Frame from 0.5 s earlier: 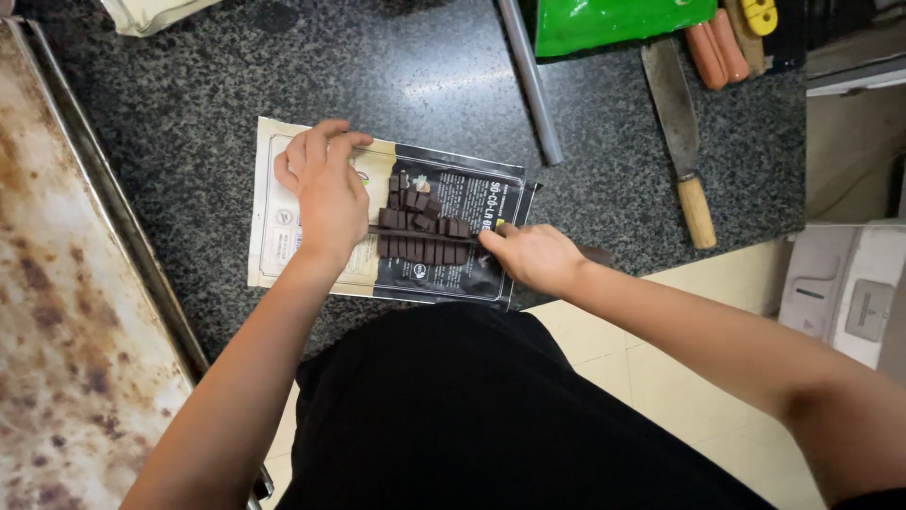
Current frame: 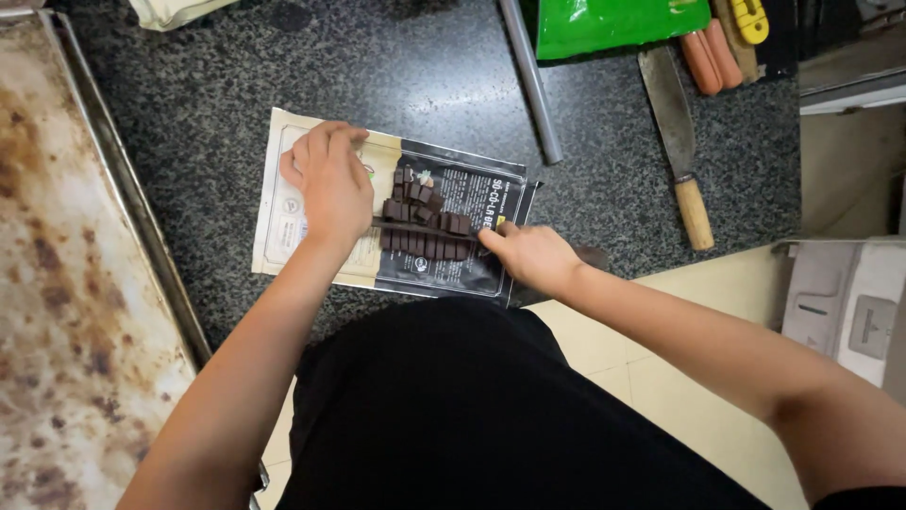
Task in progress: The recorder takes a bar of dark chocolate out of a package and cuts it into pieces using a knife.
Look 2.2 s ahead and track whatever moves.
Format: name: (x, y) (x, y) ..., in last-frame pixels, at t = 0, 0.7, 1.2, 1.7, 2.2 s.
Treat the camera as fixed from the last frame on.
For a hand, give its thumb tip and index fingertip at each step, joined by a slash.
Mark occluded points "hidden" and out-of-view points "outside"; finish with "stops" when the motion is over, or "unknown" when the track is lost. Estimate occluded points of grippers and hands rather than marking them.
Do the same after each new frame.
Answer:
left hand: (352, 158)/(364, 138) (353, 162)/(355, 141) (349, 148)/(352, 126) (398, 244)/(407, 230) (402, 277)/(420, 248)

